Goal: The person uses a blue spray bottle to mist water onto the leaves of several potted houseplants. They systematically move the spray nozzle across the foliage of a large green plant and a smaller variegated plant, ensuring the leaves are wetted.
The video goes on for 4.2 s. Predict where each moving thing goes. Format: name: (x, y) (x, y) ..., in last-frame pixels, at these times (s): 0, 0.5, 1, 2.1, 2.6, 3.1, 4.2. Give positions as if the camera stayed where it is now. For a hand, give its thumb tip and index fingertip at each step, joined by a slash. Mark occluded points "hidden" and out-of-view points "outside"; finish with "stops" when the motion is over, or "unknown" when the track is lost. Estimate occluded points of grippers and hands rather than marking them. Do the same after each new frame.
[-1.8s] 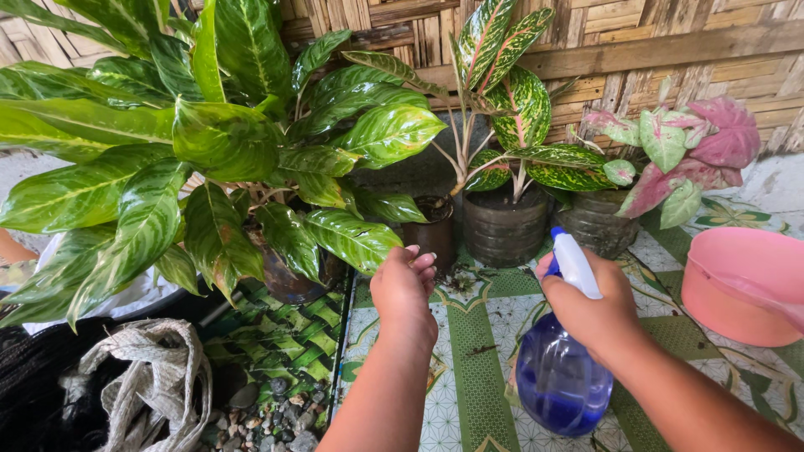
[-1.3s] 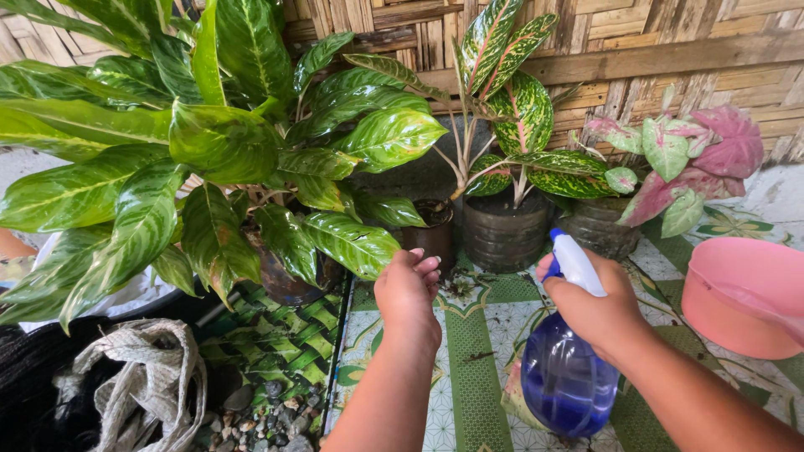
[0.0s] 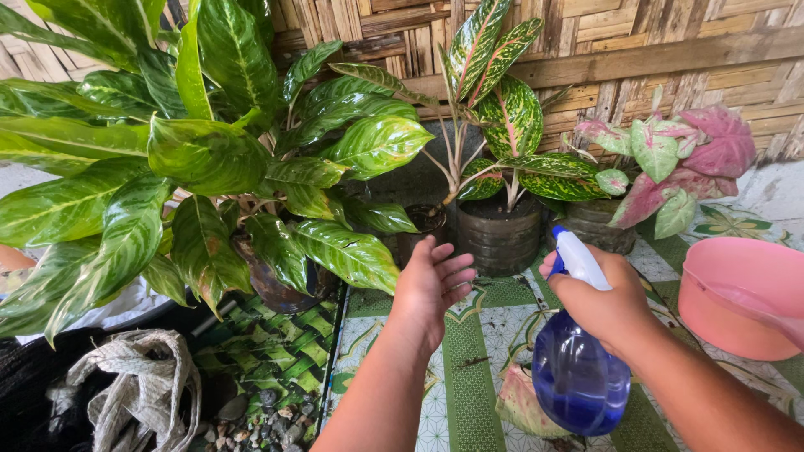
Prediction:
blue spray bottle: (579, 350) (580, 349) (584, 349) (620, 320) (633, 311) (636, 305) (632, 296)
left hand: (428, 240)/(454, 246) (411, 228)/(475, 234) (411, 226)/(486, 232) (421, 224)/(491, 235) stops
right hand: (555, 278)/(547, 267) (552, 277)/(542, 267) (557, 276)/(551, 267) (603, 244)/(605, 235) (618, 231)/(620, 227) (626, 225)/(629, 221) (617, 221)/(620, 215)

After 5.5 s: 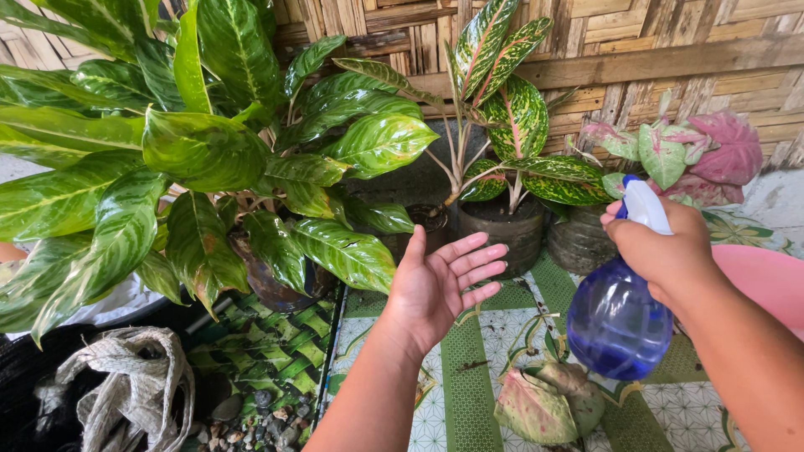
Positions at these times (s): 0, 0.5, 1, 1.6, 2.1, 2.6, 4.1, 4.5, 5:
blue spray bottle: (623, 299) (629, 300) (631, 298) (618, 307) (606, 315) (600, 320) (596, 318) (591, 321) (571, 325)
left hand: (417, 223)/(489, 234) (417, 224)/(489, 235) (416, 224)/(488, 234) (415, 223)/(486, 234) (414, 224)/(485, 235) (415, 223)/(487, 234) (410, 222)/(482, 231) (409, 222)/(481, 231) (386, 220)/(457, 223)
right hand: (612, 222)/(612, 214) (631, 221)/(624, 217) (630, 218)/(624, 213) (597, 240)/(588, 225) (574, 256)/(558, 241) (576, 257)/(564, 242) (569, 248)/(564, 238) (558, 258)/(542, 245) (532, 261)/(515, 248)

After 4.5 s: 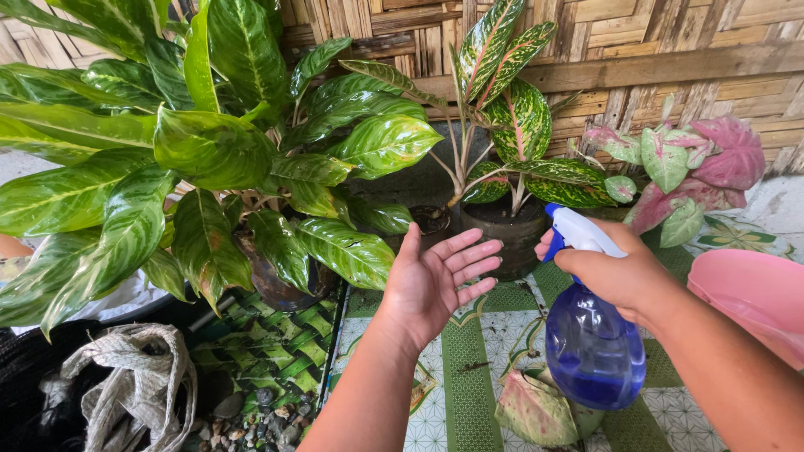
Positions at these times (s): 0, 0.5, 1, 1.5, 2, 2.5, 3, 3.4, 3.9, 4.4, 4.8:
blue spray bottle: (592, 321) (571, 325) (526, 311) (506, 314) (495, 310) (481, 310) (463, 302) (458, 287) (458, 273) (465, 259) (451, 253)
left hand: (412, 221)/(483, 231) (390, 219)/(459, 223) (353, 221)/(423, 224) (334, 218)/(407, 220) (322, 217)/(395, 219) (316, 220)/(389, 221) (308, 218)/(381, 218) (306, 216)/(379, 216) (304, 214)/(377, 214) (275, 178)/(321, 182) (273, 184)/(311, 188)
right hand: (559, 259)/(544, 246) (534, 262)/(517, 249) (507, 249)/(489, 236) (490, 252)/(470, 238) (468, 253)/(451, 236) (451, 251)/(436, 235) (438, 235)/(424, 221) (432, 211)/(421, 201) (421, 203)/(402, 191) (425, 190)/(411, 181) (411, 189)/(398, 180)

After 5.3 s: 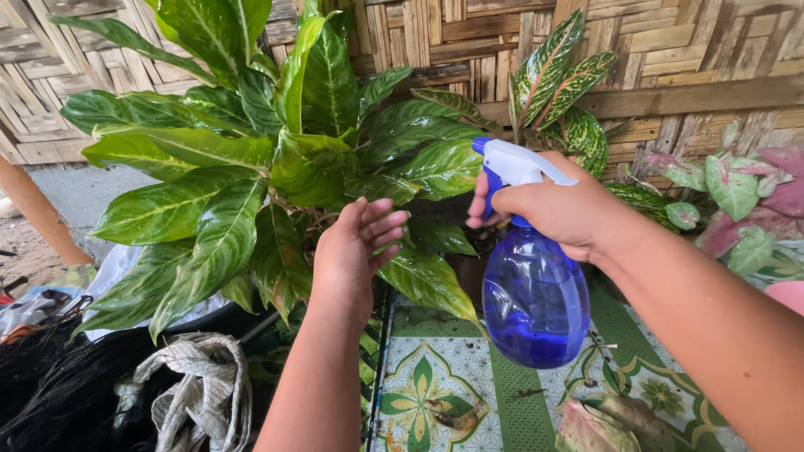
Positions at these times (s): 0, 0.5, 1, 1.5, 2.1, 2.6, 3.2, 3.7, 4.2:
blue spray bottle: (533, 271) (534, 270) (533, 273) (535, 265) (532, 260) (533, 258) (537, 262) (540, 255) (543, 251)
right hand: (492, 202)/(480, 196) (492, 201)/(484, 192) (493, 212)/(470, 199) (496, 200)/(477, 189) (498, 191)/(488, 180) (499, 188)/(478, 171) (492, 195)/(475, 183) (503, 185)/(494, 178) (500, 178)/(483, 166)

